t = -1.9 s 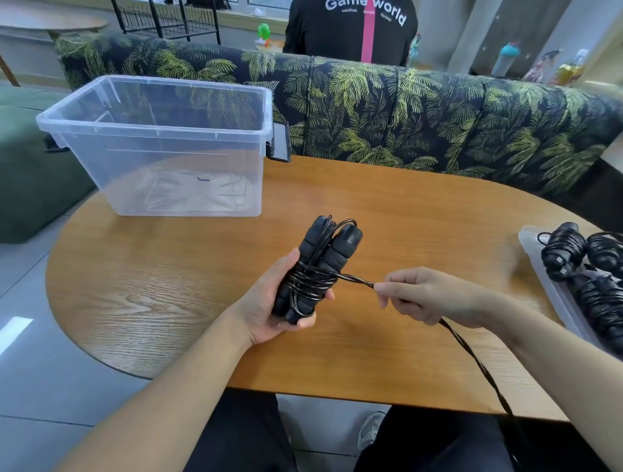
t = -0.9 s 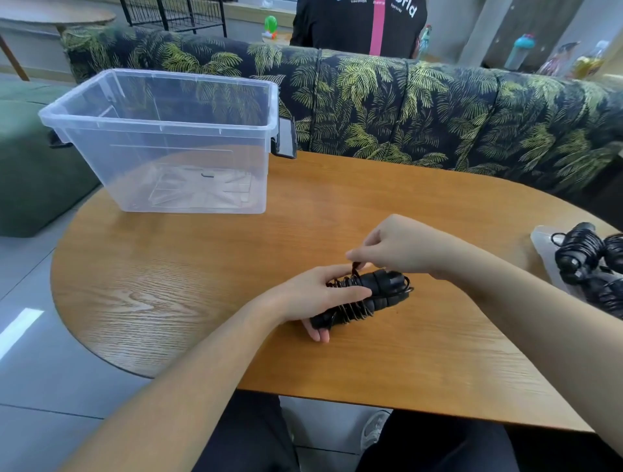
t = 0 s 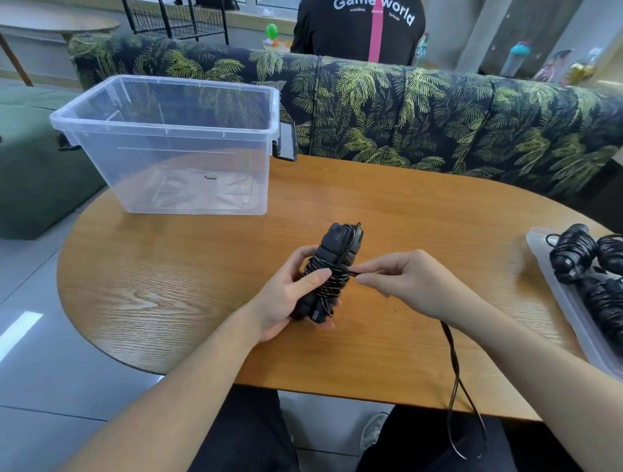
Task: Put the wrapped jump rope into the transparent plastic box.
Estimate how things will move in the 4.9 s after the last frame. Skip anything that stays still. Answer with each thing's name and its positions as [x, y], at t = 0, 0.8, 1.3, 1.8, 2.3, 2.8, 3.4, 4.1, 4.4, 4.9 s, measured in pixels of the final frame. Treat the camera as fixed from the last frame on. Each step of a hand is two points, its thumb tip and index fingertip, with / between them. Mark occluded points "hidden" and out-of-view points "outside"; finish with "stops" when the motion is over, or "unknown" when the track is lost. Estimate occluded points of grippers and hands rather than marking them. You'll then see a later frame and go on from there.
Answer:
black jump rope: [329, 273] [325, 282] [351, 299] [336, 267] [334, 270] [344, 289] [325, 259] [349, 278] [362, 294] [374, 307]
left hand: [330, 275]/[332, 252] [325, 259]/[348, 290] [372, 305]/[358, 285] [357, 261]/[351, 248] [348, 261]/[347, 253] [351, 256]/[372, 282] [340, 249]/[322, 243] [359, 261]/[354, 262] [367, 260]/[366, 278] [391, 283]/[379, 289]
right hand: [358, 273]/[348, 271] [375, 273]/[402, 288] [351, 264]/[373, 258] [360, 259]/[339, 250] [387, 275]/[380, 283] [399, 280]/[397, 297] [415, 244]/[416, 241] [435, 236]/[422, 228] [402, 271]/[408, 261] [403, 290]/[404, 283]

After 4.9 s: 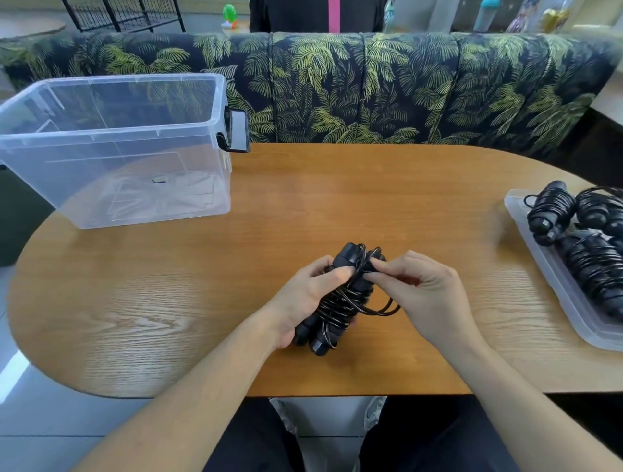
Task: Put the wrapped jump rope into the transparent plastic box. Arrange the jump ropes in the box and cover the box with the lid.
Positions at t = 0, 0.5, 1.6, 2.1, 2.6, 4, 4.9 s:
black jump rope: [341, 299] [340, 304] [346, 304] [360, 260] [363, 255] [498, 248] [492, 255]
left hand: [354, 272]/[349, 277] [356, 279]/[347, 280] [368, 271]/[356, 283] [381, 266]/[346, 252] [379, 281]/[355, 231] [514, 265]/[485, 227] [151, 186]/[125, 145]
right hand: [369, 277]/[369, 269] [374, 284]/[364, 270] [380, 275]/[370, 266] [385, 252]/[385, 264] [438, 245]/[424, 244] [517, 241]/[523, 219] [231, 170]/[213, 125]

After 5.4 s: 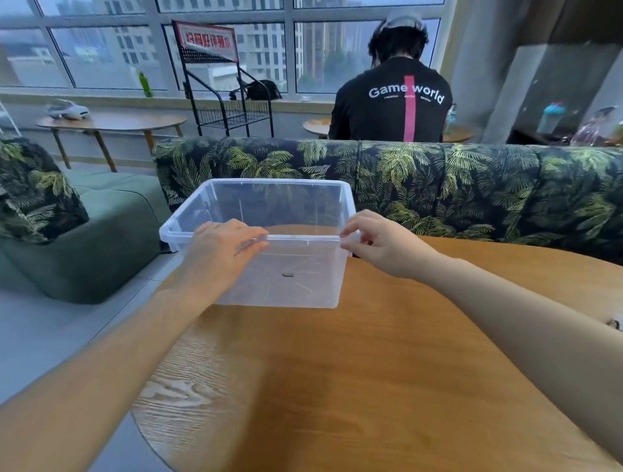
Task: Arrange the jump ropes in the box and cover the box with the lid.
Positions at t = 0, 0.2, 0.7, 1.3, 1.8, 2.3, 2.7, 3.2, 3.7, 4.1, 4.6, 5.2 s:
black jump rope: [619, 392] [619, 392] [619, 392] [619, 392] [607, 385] [620, 357] outside [508, 248] [344, 285] [326, 319] [326, 327] [325, 326]
black jump rope: outside outside outside outside outside outside outside [622, 250] [412, 285] [385, 314] [385, 318] [398, 322]
transparent plastic box: [265, 243] [303, 258] [383, 301] [396, 300] stops
left hand: [265, 240]/[264, 238] [315, 262]/[313, 252] [446, 331]/[427, 303] outside outside/[594, 333] outside/[607, 318] outside [554, 224]/[502, 215] [380, 289]/[348, 254] [358, 327]/[332, 281] [362, 306]/[346, 278] [585, 269]/[568, 250]
right hand: [342, 244]/[343, 241] [399, 267]/[397, 263] [556, 337]/[536, 320] outside outside outside outside outside/[603, 246] [399, 276]/[405, 260] [365, 317]/[378, 290] [384, 313]/[374, 282] [615, 280]/[602, 255]

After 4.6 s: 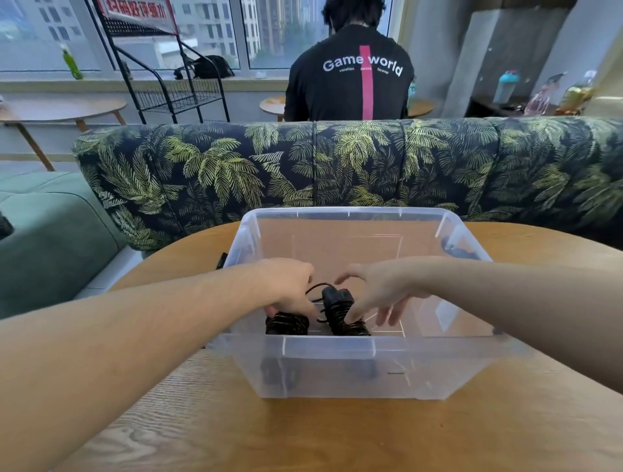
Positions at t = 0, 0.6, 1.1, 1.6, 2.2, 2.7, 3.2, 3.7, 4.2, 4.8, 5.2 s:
black jump rope: outside outside outside outside outside outside [460, 269] [425, 297] [417, 313] [409, 315] [411, 329]
black jump rope: outside outside outside outside outside [606, 287] [394, 278] [371, 309] [381, 313] [375, 317] [394, 339]
left hand: [322, 316]/[304, 283] [556, 268]/[536, 245] outside outside outside [606, 248]/[551, 218] [408, 259]/[372, 237] [392, 300]/[358, 269] [383, 322]/[370, 269] [364, 322]/[373, 271] [451, 266]/[445, 251]
right hand: [346, 321]/[335, 284] [588, 279]/[572, 250] outside outside outside outside [470, 285]/[457, 234] [426, 314]/[419, 266] [428, 303]/[390, 290] [410, 323]/[380, 293] [486, 283]/[457, 260]

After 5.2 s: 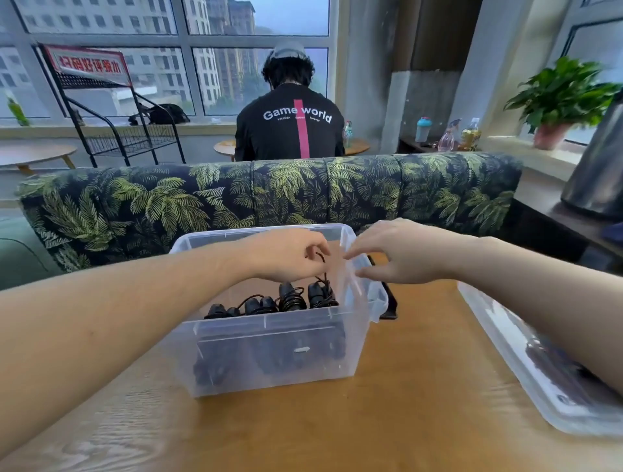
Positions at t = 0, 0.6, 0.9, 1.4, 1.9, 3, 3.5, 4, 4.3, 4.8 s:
black jump rope: [608, 363] [608, 363] [608, 363] [605, 358] [554, 295] [207, 284] [205, 311] [209, 316] hidden hidden
black jump rope: outside outside outside outside [622, 321] [260, 275] [249, 302] [251, 313] hidden hidden
left hand: [331, 261]/[333, 252] [540, 312]/[514, 294] [614, 342]/[554, 317] outside/[570, 314] [558, 278]/[529, 263] [229, 274]/[227, 257] [222, 311]/[225, 280] [295, 258]/[299, 254] [439, 280]/[439, 275] [541, 401]/[556, 381]
right hand: [354, 271]/[339, 257] [568, 339]/[541, 315] outside/[617, 321] outside [584, 307]/[596, 283] [251, 263]/[272, 244] [243, 302]/[266, 280] [311, 261]/[309, 259] [465, 288]/[457, 290] [619, 416]/[597, 406]

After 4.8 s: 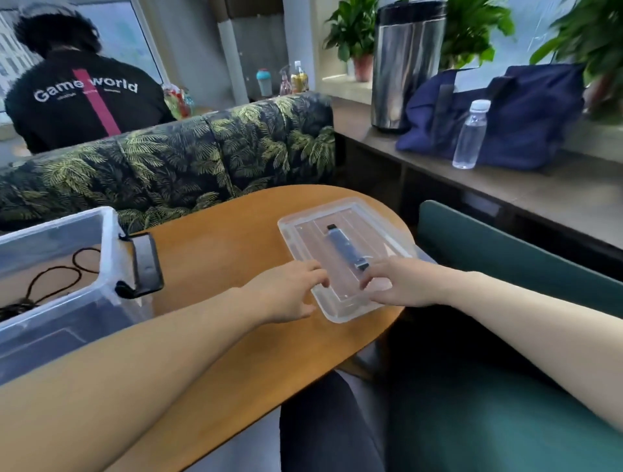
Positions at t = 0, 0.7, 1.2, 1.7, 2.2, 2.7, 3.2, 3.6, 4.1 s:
transparent lid with black handle: [349, 253] [346, 242] [333, 218] [284, 231] [102, 230] [16, 275] [32, 280] [32, 280] [29, 275]
left hand: [317, 306]/[329, 284] [328, 284]/[325, 272] [268, 233]/[250, 192] [168, 214]/[171, 190] outside outside outside outside outside
right hand: [364, 293]/[357, 291] [383, 280]/[368, 263] [405, 199]/[417, 192] [374, 212]/[364, 224] [185, 205]/[184, 197] [96, 235]/[89, 251] [81, 238]/[121, 227] [93, 246]/[118, 253] [100, 246]/[126, 251]

